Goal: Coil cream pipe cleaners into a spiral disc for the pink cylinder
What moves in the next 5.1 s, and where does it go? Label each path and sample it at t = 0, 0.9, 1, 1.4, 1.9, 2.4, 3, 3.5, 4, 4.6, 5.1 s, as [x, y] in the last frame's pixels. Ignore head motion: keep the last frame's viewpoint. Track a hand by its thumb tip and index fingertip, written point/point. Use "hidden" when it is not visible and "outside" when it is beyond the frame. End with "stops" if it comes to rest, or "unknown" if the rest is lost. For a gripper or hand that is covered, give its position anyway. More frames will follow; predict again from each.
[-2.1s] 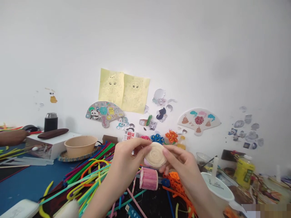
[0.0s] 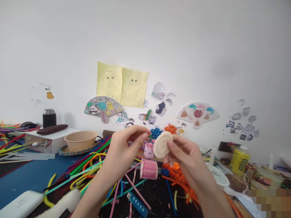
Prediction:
cream pipe cleaner spiral disc: [162, 145] [173, 161] [173, 161] [169, 159] [166, 155] [162, 154] [160, 155] [160, 154] [160, 151] [160, 149] [160, 146]
left hand: [148, 136]/[151, 137] [158, 145]/[169, 143] [152, 141]/[165, 137] [154, 141]/[162, 135] [162, 143]/[164, 143] [159, 141]/[161, 141] [161, 141]/[162, 142] [159, 141]/[161, 141] [155, 137]/[157, 138] [153, 133]/[154, 136] [154, 137]/[154, 136]
right hand: [166, 141]/[161, 146] [168, 152]/[168, 151] [168, 152]/[167, 151] [165, 148]/[162, 150] [164, 140]/[159, 138] [164, 145]/[164, 144] [164, 144]/[161, 145] [168, 143]/[165, 146] [178, 135]/[178, 145] [164, 146]/[161, 152] [165, 157]/[162, 147]

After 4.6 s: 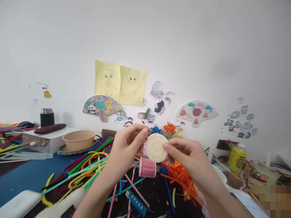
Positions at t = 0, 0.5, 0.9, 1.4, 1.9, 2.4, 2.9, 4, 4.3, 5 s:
cream pipe cleaner spiral disc: [157, 148] [158, 144] [157, 143] [155, 138] [157, 138] [147, 136] [144, 136] [145, 136] [156, 153] [151, 161]
pink pipe cleaner cylinder: [147, 168] [147, 168] [147, 168] [147, 168] [147, 168] [148, 167] [149, 156] [164, 167] [169, 164] [171, 167]
left hand: [150, 131]/[152, 134] [151, 135]/[152, 134] [148, 133]/[149, 133] [146, 133]/[148, 132] [148, 134]/[150, 132] [141, 130]/[142, 130] [138, 129]/[140, 129] [140, 130]/[139, 129] [149, 143]/[149, 142] [148, 155]/[145, 154]
right hand: [162, 144]/[159, 151] [162, 155]/[160, 145] [159, 157]/[157, 141] [159, 148]/[160, 152] [160, 146]/[161, 149] [149, 169]/[146, 152] [149, 165]/[148, 151] [173, 169]/[160, 172] [172, 167]/[167, 163] [177, 164]/[161, 164]

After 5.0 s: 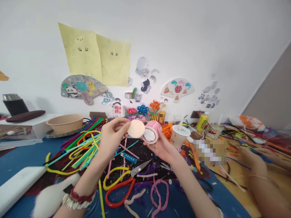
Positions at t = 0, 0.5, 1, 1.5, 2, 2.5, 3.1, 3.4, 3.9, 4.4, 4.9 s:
cream pipe cleaner spiral disc: [136, 128] [137, 134] [143, 144] [144, 149] [139, 149] [136, 144] [137, 156] [131, 163] [130, 168] [132, 167] [142, 159]
pink pipe cleaner cylinder: [152, 131] [148, 138] [147, 141] [146, 142] [141, 146] [141, 148] [134, 164] [131, 171] [132, 174] [133, 173] [143, 164]
left hand: [133, 124]/[131, 124] [133, 133]/[132, 131] [137, 141]/[138, 140] [142, 149]/[146, 136] [138, 142]/[136, 134] [133, 137]/[136, 135] [135, 153]/[135, 151] [131, 153]/[125, 158] [132, 159]/[123, 166] [131, 155]/[124, 161] [138, 167]/[147, 162]
right hand: [156, 128]/[146, 131] [152, 133]/[143, 137] [152, 137]/[142, 140] [149, 140]/[142, 140] [145, 142]/[134, 155] [135, 155]/[144, 137] [129, 173]/[133, 154] [127, 184]/[131, 160] [129, 187]/[127, 162] [129, 181]/[128, 159] [134, 165]/[139, 150]

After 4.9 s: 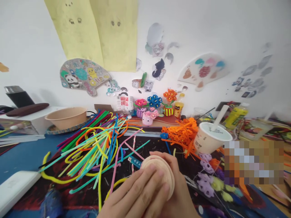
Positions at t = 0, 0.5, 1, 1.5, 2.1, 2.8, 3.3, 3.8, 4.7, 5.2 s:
cream pipe cleaner spiral disc: [157, 179] [158, 177] [156, 176] [151, 187] [149, 187] [149, 184] [146, 176] [147, 195] [148, 187] [147, 187]
pink pipe cleaner cylinder: [157, 180] [158, 178] [156, 179] [152, 185] [146, 175] [146, 176] [148, 172] [150, 173] stops
left hand: [152, 199]/[168, 188] [154, 200]/[170, 184] [143, 179]/[146, 156] [151, 177]/[144, 157] [147, 171]/[143, 157] [145, 169]/[141, 153] [142, 169]/[144, 161] [145, 180]/[138, 191] [139, 171]/[136, 181] [135, 171]/[135, 179]
right hand: [145, 183]/[151, 158] [151, 180]/[152, 162] [143, 189]/[150, 160] [141, 209]/[147, 161] [150, 181]/[147, 160] [151, 174]/[149, 162] [159, 161]/[154, 159] [159, 164]/[157, 161] [159, 166]/[158, 160] [158, 165]/[157, 162]

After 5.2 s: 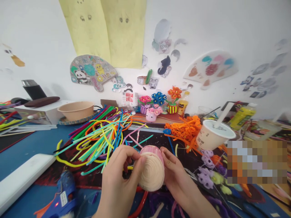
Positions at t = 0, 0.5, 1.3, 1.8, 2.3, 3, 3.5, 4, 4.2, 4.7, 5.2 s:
cream pipe cleaner spiral disc: [150, 172] [148, 171] [155, 170] [156, 166] [156, 167] [160, 175] [160, 176] [159, 176] [159, 177] [155, 173] [151, 170]
pink pipe cleaner cylinder: [152, 162] [151, 163] [153, 163] [156, 158] [157, 157] [157, 160] [157, 162] [157, 161] [156, 162] [153, 165] [151, 170]
left hand: [140, 157]/[139, 164] [139, 154]/[141, 147] [156, 170]/[151, 149] [165, 181]/[154, 144] [158, 177]/[152, 147] [150, 163]/[150, 147] [154, 165]/[153, 149] [155, 165]/[154, 150] [155, 163]/[153, 150] [153, 156]/[153, 151] [150, 154]/[151, 150]
right hand: [161, 154]/[160, 152] [161, 153]/[159, 151] [159, 164]/[158, 148] [163, 163]/[161, 149] [162, 163]/[162, 148] [164, 166]/[161, 151] [165, 166]/[161, 154] [162, 167]/[160, 156] [162, 165]/[160, 156] [159, 160]/[156, 155] [153, 177]/[154, 154]

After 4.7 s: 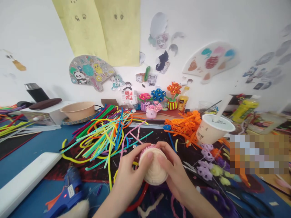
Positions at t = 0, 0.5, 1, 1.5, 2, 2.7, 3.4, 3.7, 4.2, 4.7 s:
cream pipe cleaner spiral disc: [154, 167] [150, 164] [151, 166] [152, 161] [151, 155] hidden hidden hidden [145, 185] [145, 185]
pink pipe cleaner cylinder: [152, 159] [150, 164] [150, 164] [152, 162] [154, 166] [158, 161] [155, 174] [155, 174] [163, 158] [166, 157]
left hand: [151, 151]/[152, 146] [148, 149]/[150, 146] [148, 151]/[150, 147] [147, 151]/[147, 143] [147, 154]/[146, 140] [139, 153]/[144, 149] [160, 161]/[156, 146] [158, 160]/[155, 145] [153, 155]/[155, 140] [169, 175]/[168, 143]
right hand: [157, 154]/[155, 150] [151, 170]/[153, 149] [152, 171]/[152, 149] [154, 164]/[153, 146] [144, 173]/[148, 149] [147, 170]/[156, 146] [143, 183]/[154, 152] [142, 184]/[154, 152] [153, 157]/[155, 143] [169, 140]/[158, 141]

